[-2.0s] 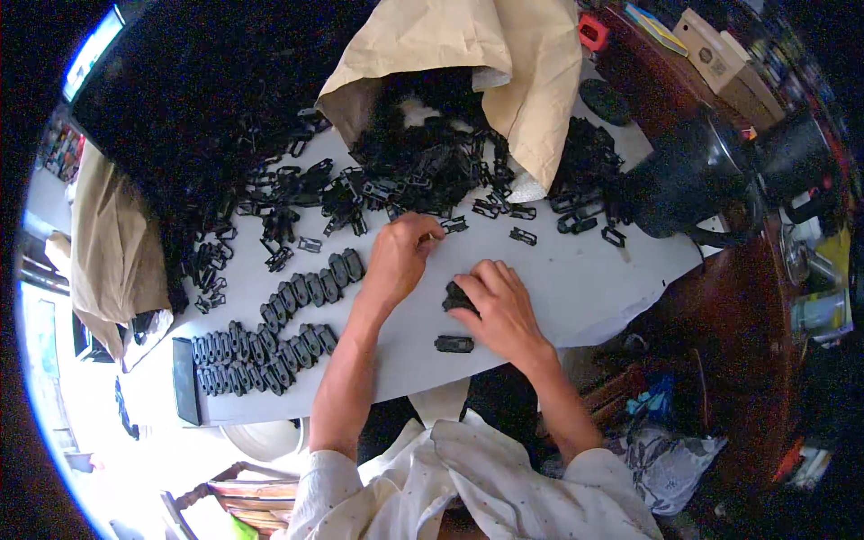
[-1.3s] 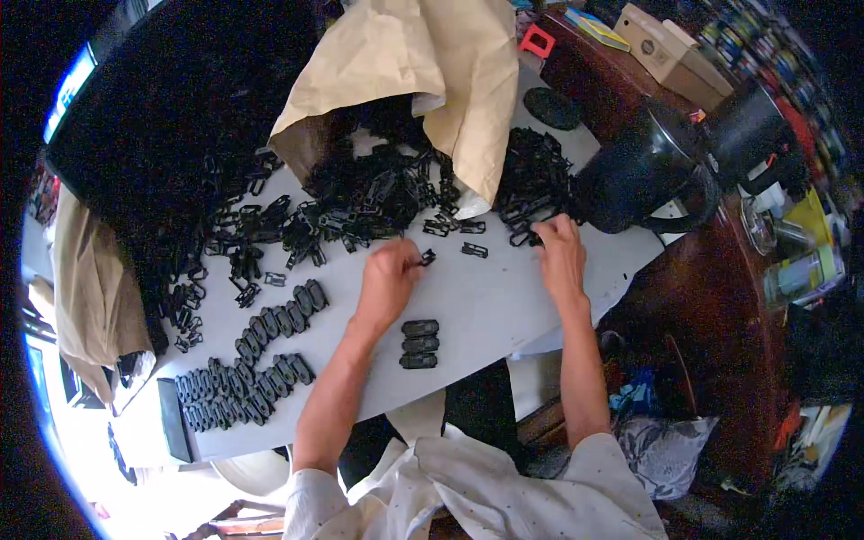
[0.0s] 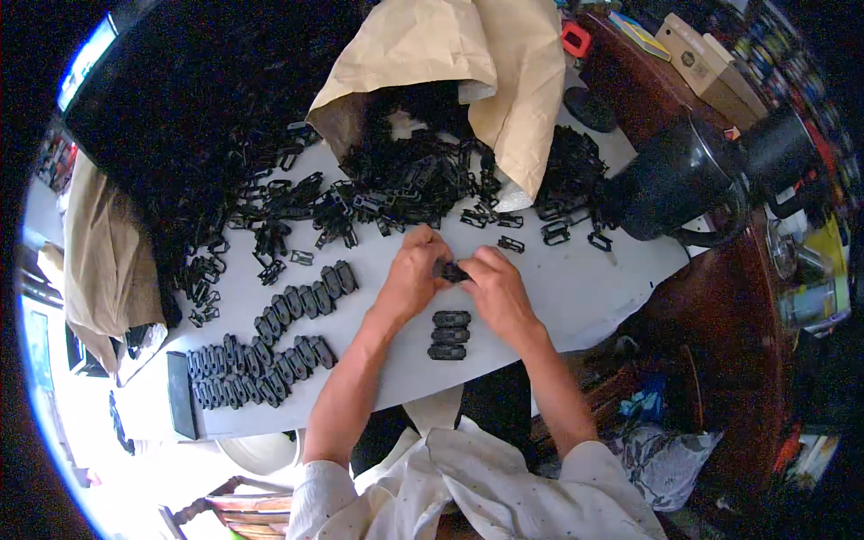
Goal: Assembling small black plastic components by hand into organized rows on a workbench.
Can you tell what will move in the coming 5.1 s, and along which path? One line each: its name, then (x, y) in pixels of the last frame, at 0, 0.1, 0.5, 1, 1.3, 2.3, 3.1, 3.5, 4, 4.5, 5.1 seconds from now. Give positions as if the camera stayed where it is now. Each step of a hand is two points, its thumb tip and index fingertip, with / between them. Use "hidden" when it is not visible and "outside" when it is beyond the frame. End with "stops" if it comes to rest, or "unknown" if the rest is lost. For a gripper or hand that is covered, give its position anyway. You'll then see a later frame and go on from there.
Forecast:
black plastic buckle piece: (452, 273) (453, 273) (454, 300) stops
black plastic buckle piece: (510, 244) (510, 244) (503, 242) (478, 261) (470, 262) (470, 263) (464, 267) (458, 287) stops
black plastic buckle piece: (509, 220) (509, 220) (509, 220) (509, 220) (509, 220) (509, 220) (509, 220) (509, 220) (484, 257) (482, 263) (474, 256)
black plastic buckle frame: hidden hidden hidden hidden hidden hidden (544, 236) (544, 236) (544, 236) (516, 247) (480, 250)
black plastic buckle frame: hidden hidden hidden hidden (552, 241) (518, 256) (465, 267) hidden hidden hidden hidden
left hand: (442, 285)/(445, 259) (442, 285)/(446, 259) (428, 284)/(447, 257) (476, 273)/(480, 255) (461, 268)/(467, 249) (455, 272)/(460, 252) (427, 266)/(432, 254) (427, 262)/(436, 256) (468, 261)/(476, 246) (475, 261)/(480, 238) (465, 251)/(473, 236)
right hand: (468, 287)/(462, 265) (468, 288)/(462, 266) (497, 273)/(495, 253) (523, 258)/(520, 243) (560, 253)/(557, 242) (524, 264)/(523, 241) (478, 279)/(469, 256) (508, 264)/(499, 245) (499, 262)/(502, 253) (520, 252)/(527, 228) (482, 263)/(484, 249)

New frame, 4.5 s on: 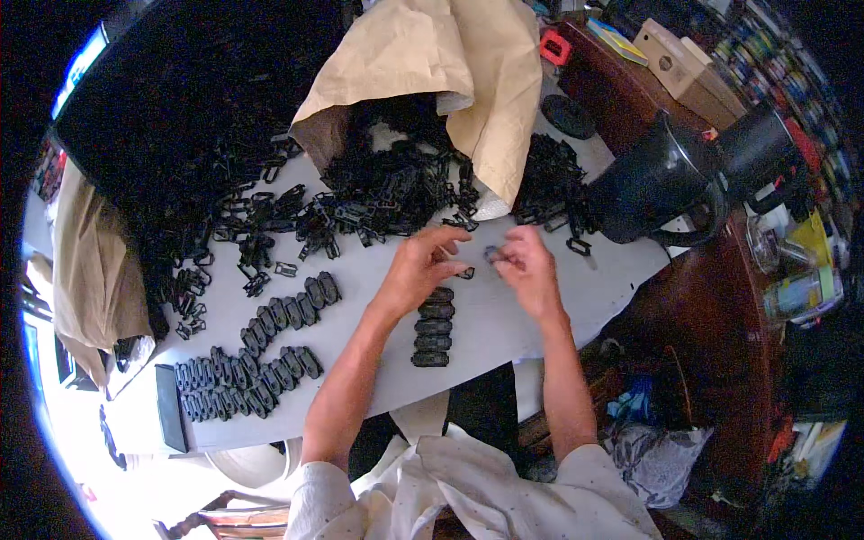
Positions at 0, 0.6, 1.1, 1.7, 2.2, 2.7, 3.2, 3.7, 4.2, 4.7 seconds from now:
assembled black buckle: (429, 359) (429, 359) (429, 359) (429, 359) (429, 359) (429, 359) (429, 359) (429, 359) (429, 359) (406, 348)
assembled black buckle: (432, 343) (432, 343) (432, 343) (432, 343) (432, 343) (432, 343) (432, 343) (432, 343) (432, 343) (414, 335)
black plastic buckle piece: (462, 271) (453, 264) (459, 265) (446, 281) stops
black plastic buckle frame: (494, 254) (459, 259) (461, 265) hidden hidden hidden hidden hidden hidden hidden
black plastic buckle frame: (578, 247) (578, 247) (578, 247) (578, 247) (578, 247) (566, 255) (458, 252) (452, 253) hidden hidden
left hand: (454, 269)/(459, 247) (445, 260)/(452, 245) (442, 270)/(445, 256) (421, 250)/(436, 237) (452, 261)/(457, 237) (441, 264)/(447, 243) (447, 248)/(447, 239) (430, 256)/(436, 244) (422, 354)/(425, 342) (406, 376)/(417, 360)
right hand: (499, 259)/(505, 235) (462, 271)/(463, 257) (470, 274)/(471, 258) (460, 263)/(462, 255) (465, 261)/(467, 257) (573, 259)/(574, 243) (459, 260)/(455, 240) (465, 264)/(460, 244) (457, 270)/(451, 251) (448, 290)/(454, 271)

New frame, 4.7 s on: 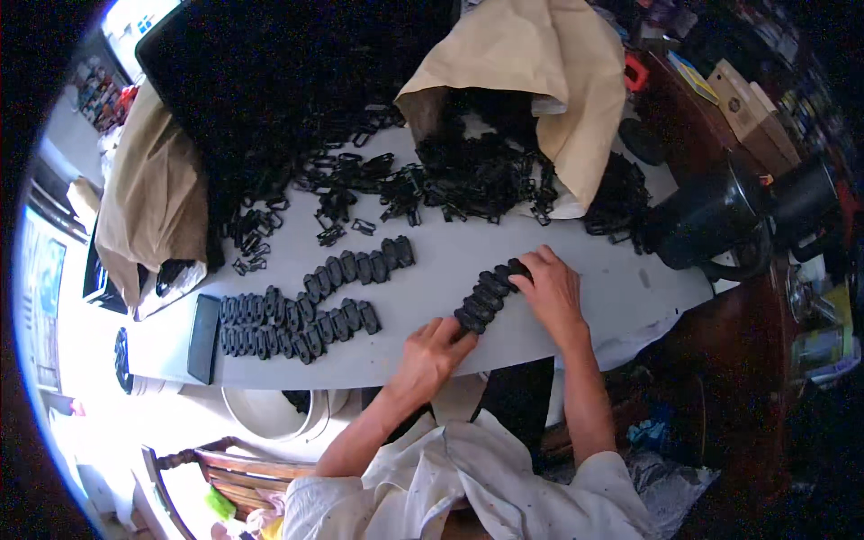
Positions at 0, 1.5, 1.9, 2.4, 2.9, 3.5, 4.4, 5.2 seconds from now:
dark smartphone: (204, 337) (198, 341) (207, 320) (172, 331) stops
left hand: (458, 351)/(472, 337) (240, 336)/(225, 313) (215, 346)/(197, 324) (223, 345)/(197, 322) (301, 350)/(261, 325) (274, 347)/(241, 324) (311, 322)/(285, 284) (471, 284)/(483, 255)
right hand: (513, 279)/(521, 263) (468, 292)/(464, 258) (485, 282)/(481, 254) (493, 310)/(474, 273) (456, 335)/(432, 297) (415, 349)/(394, 305) (385, 316)/(378, 268) (524, 249)/(507, 230)

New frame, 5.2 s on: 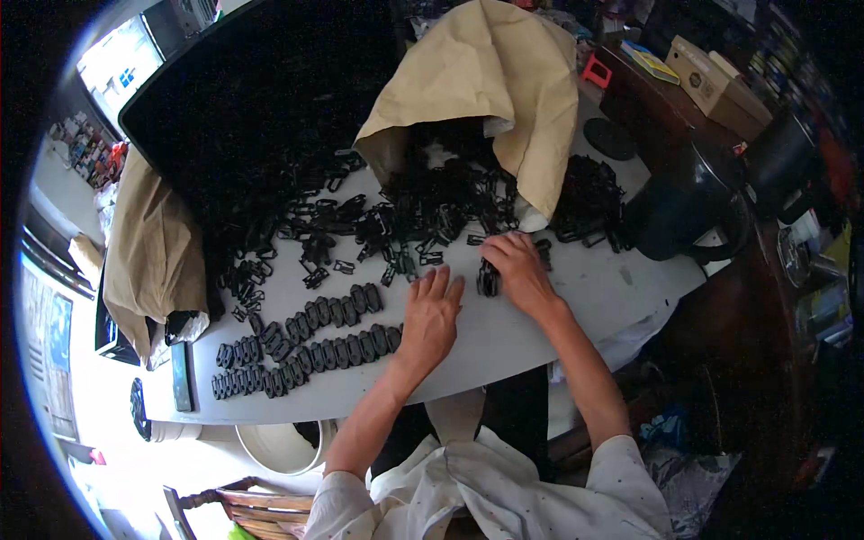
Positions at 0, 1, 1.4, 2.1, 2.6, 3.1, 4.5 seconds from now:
black plastic buckle piece: hidden (496, 298) (506, 324) (493, 335) (488, 333) stops
black plastic buckle frame: hidden hidden hidden hidden (559, 286) (556, 279) (488, 336)
left hand: (453, 307)/(460, 278) (509, 337)/(521, 321) (491, 345)/(501, 322) (481, 348)/(486, 327) (475, 348)/(479, 329) (476, 341)/(479, 319) (475, 348)/(476, 327)
right hand: (501, 267)/(481, 251) (576, 227)/(580, 202) (582, 273)/(572, 250) (562, 296)/(567, 283) (558, 294)/(566, 278) (560, 280)/(562, 269) (498, 348)/(496, 326)

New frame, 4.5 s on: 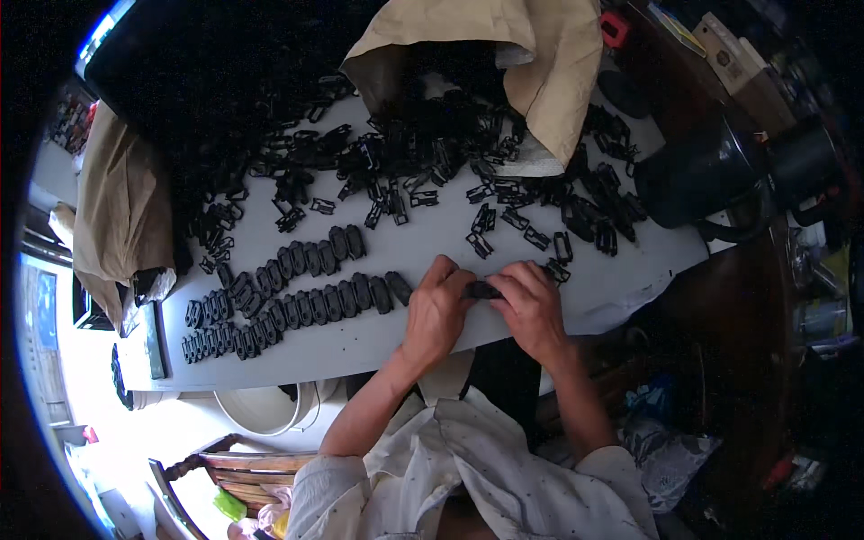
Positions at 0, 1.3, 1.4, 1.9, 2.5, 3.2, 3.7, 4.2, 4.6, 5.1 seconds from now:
black plastic buckle piece: (481, 289) (464, 300) (464, 300) (464, 300) (464, 300) (464, 300) (464, 300) hidden hidden hidden
black plastic buckle piece: (479, 244) (488, 256) (481, 257) (482, 268) (485, 266) (467, 279) stops
black plastic buckle piece: hidden hidden hidden hidden hidden (481, 219) (493, 224) (532, 237) (520, 243) (521, 263)
left hand: (468, 302)/(471, 278) (482, 261)/(495, 244) (477, 266)/(491, 247) (463, 267)/(473, 242) (461, 271)/(475, 253) (455, 235)/(465, 221) (483, 217)/(484, 206) (523, 252)/(529, 234) (511, 256)/(528, 236) (510, 269)/(520, 253)
right hand: (493, 303)/(493, 278) (531, 269)/(532, 254) (528, 273)/(527, 258) (561, 242)/(558, 229) (499, 279)/(504, 259) (511, 267)/(511, 249) (562, 239)/(568, 224) (530, 245)/(538, 242) (607, 237)/(617, 235) (606, 244)/(619, 234)

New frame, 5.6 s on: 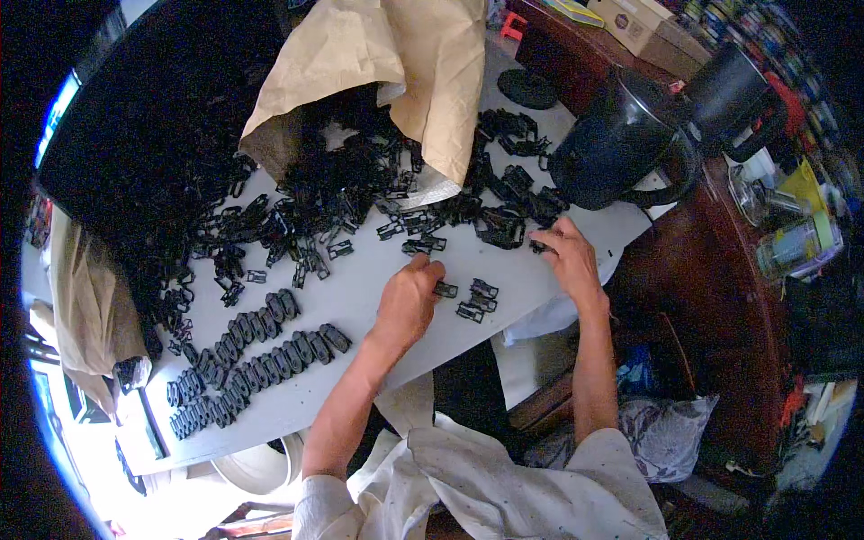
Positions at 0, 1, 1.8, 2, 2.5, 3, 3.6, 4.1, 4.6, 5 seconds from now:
black plastic buckle piece: hidden hidden (396, 335) (389, 324) hidden hidden hidden (311, 280) hidden hidden
black plastic buckle piece: (402, 314) (402, 314) (402, 314) (395, 303) (390, 301) (387, 284) (381, 294) (332, 275) (318, 277) hidden
black plastic buckle piece: (444, 290) (443, 284) (397, 294) (393, 291) hidden hidden (359, 272) (332, 257) (322, 270) (316, 266)
left hand: (434, 298)/(439, 279) (439, 288)/(436, 279) (390, 366)/(392, 347) (386, 349)/(384, 331) (406, 340)/(412, 298) (391, 316)/(399, 282) (378, 314)/(360, 294) (326, 297)/(316, 283) (315, 301)/(306, 284) (331, 295)/(325, 278)
right hand: (544, 251)/(540, 235) (457, 296)/(452, 280) (412, 299)/(402, 282) (407, 301)/(397, 282) (331, 271)/(310, 274) (407, 238)/(391, 236) (395, 303)/(364, 278) (358, 279)/(340, 263) (348, 284)/(331, 276) (424, 263)/(415, 248)

